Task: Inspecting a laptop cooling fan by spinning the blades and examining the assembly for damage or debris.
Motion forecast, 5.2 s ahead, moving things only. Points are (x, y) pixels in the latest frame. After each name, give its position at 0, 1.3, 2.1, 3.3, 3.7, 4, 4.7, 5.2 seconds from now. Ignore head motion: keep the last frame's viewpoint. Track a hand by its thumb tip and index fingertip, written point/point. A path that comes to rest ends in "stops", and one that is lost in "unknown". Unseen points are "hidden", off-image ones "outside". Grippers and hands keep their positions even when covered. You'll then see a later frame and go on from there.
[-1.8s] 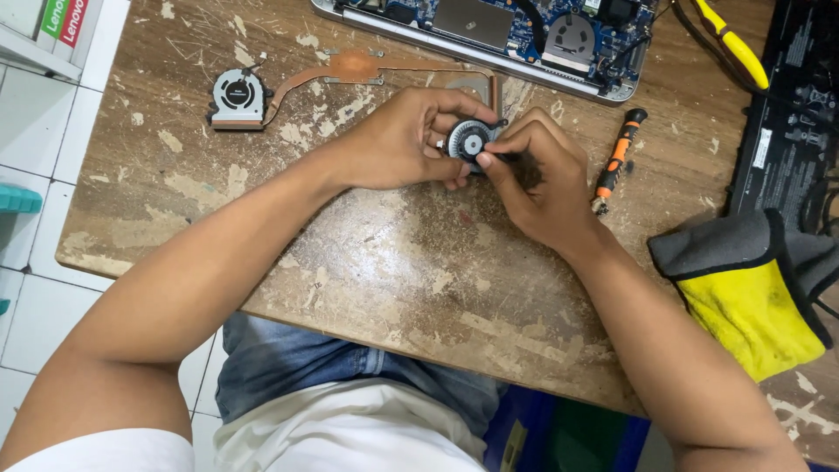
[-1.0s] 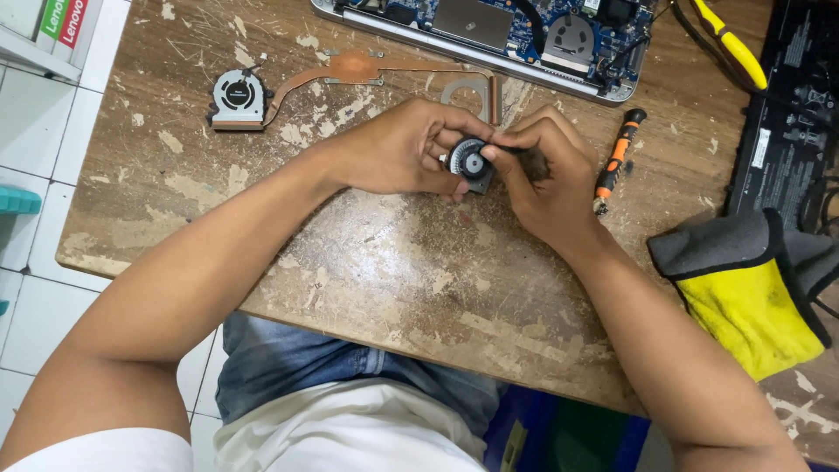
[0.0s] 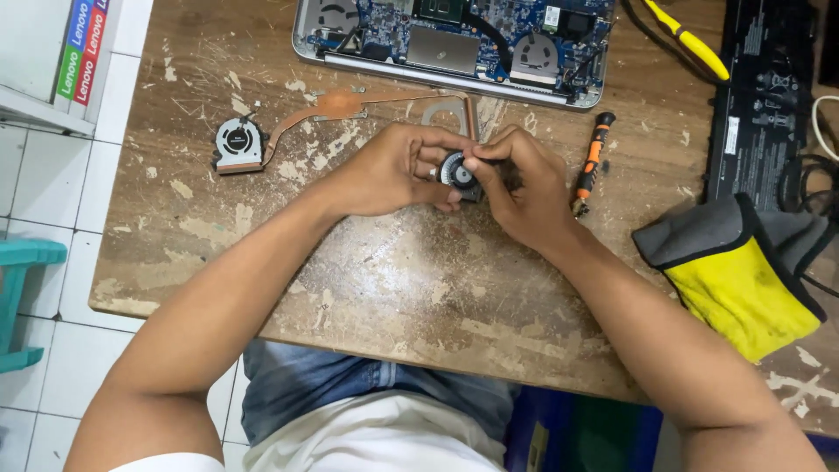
thin black cleaning brush: (501, 164) (499, 164) (487, 181) (489, 173) (483, 173) (478, 182) (493, 177) (478, 176)
left hand: (453, 202)/(476, 151) (452, 205)/(477, 158) (454, 208)/(479, 151) (426, 200)/(459, 153) stops
right hand: (470, 156)/(478, 153) (466, 163)/(474, 160) (452, 186)/(454, 185) (472, 180)/(474, 176) (452, 174)/(460, 172) (445, 185)/(452, 182) (474, 184)/(476, 180) (449, 176)/(454, 176)

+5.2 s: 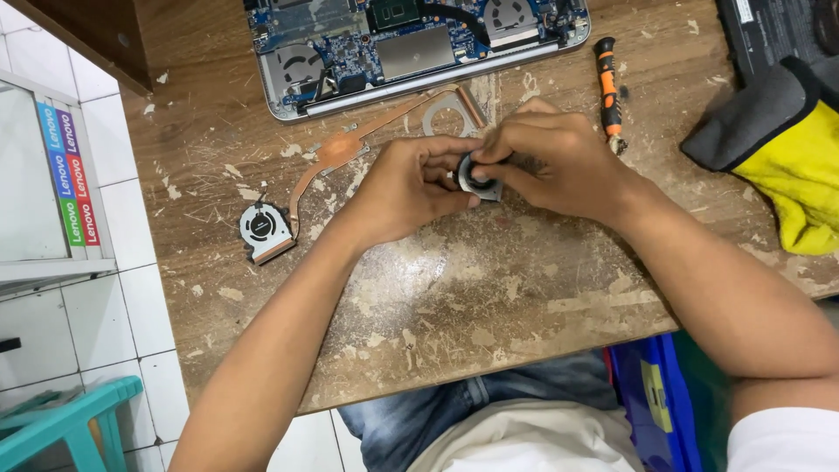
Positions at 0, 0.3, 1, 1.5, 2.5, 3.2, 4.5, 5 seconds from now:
thin black cleaning brush: (511, 160) (515, 140) (519, 172) (508, 167) (522, 172) (509, 184) (508, 167) (513, 163)
right hand: (481, 172)/(488, 170) (490, 156)/(509, 148) (502, 193)/(498, 185) (474, 181)/(479, 182) (500, 192)/(502, 185) (482, 203)/(480, 198) (475, 181)/(480, 173) (477, 183)/(489, 175)

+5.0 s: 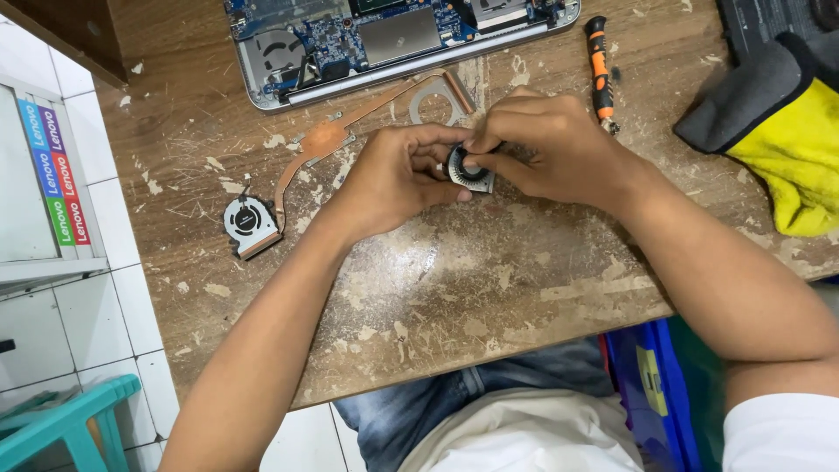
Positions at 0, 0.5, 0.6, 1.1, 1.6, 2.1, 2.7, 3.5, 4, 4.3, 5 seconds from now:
thin black cleaning brush: (503, 149) (498, 176) (502, 157) (502, 153) (498, 149) (510, 144) (504, 150) (512, 142) (510, 163) (524, 136) (518, 125)
right hand: (468, 171)/(479, 162) (471, 179)/(467, 180) (469, 167)/(470, 167) (469, 169)/(471, 165) (466, 163)/(472, 160) (490, 161)/(503, 158) (478, 177)/(483, 166) (494, 168)/(499, 162) (495, 200)/(486, 190) (505, 160)/(513, 154) (497, 145)/(516, 142)

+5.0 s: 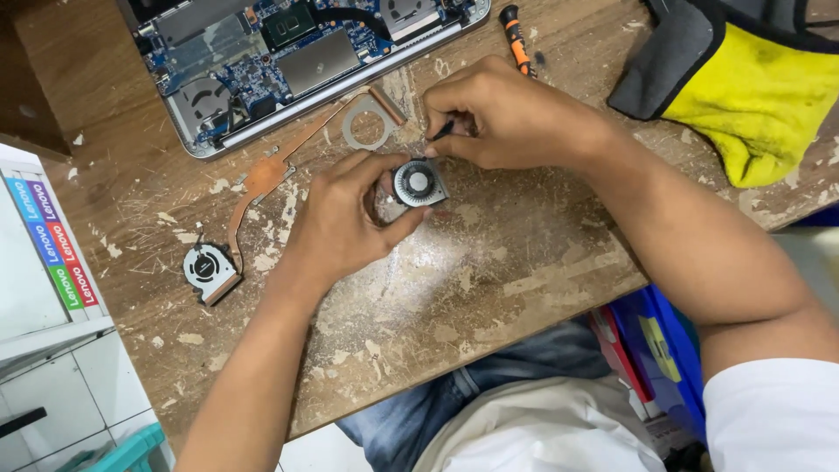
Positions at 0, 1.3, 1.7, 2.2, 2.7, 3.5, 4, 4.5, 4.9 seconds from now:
thin black cleaning brush: (444, 130) (445, 142) (443, 150) (449, 133) (448, 167) (454, 169) (456, 167) (452, 166) (450, 175)
right hand: (429, 152)/(446, 147) (432, 162)/(443, 163) (430, 161)/(441, 164) (432, 151)/(452, 157) (444, 189)/(439, 193) (446, 193)/(440, 190) (454, 193)/(449, 192) (446, 197)/(442, 192) (448, 199)/(442, 199)

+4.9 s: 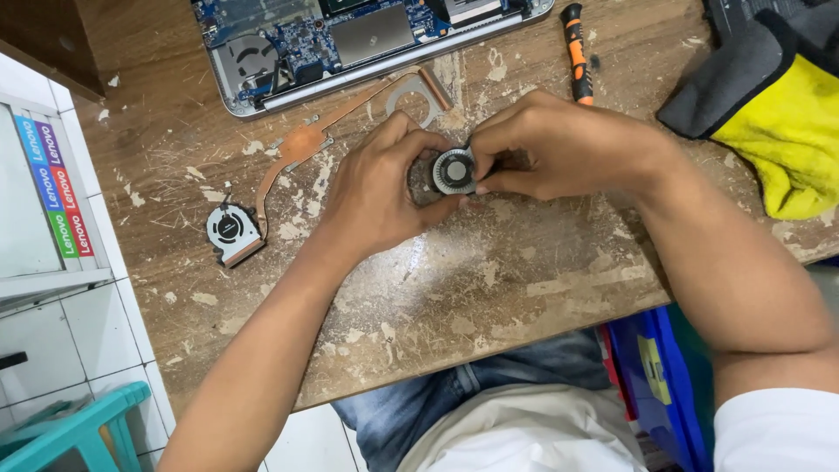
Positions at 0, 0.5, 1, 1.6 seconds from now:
thin black cleaning brush: (493, 167) (463, 168) (466, 152) (483, 140)
left hand: (458, 202)/(444, 147) (458, 207)/(441, 164) (460, 207)/(439, 161) (460, 208)/(447, 151)
right hand: (487, 191)/(481, 189) (438, 189)/(444, 188) (441, 168)/(447, 169) (473, 151)/(472, 158)

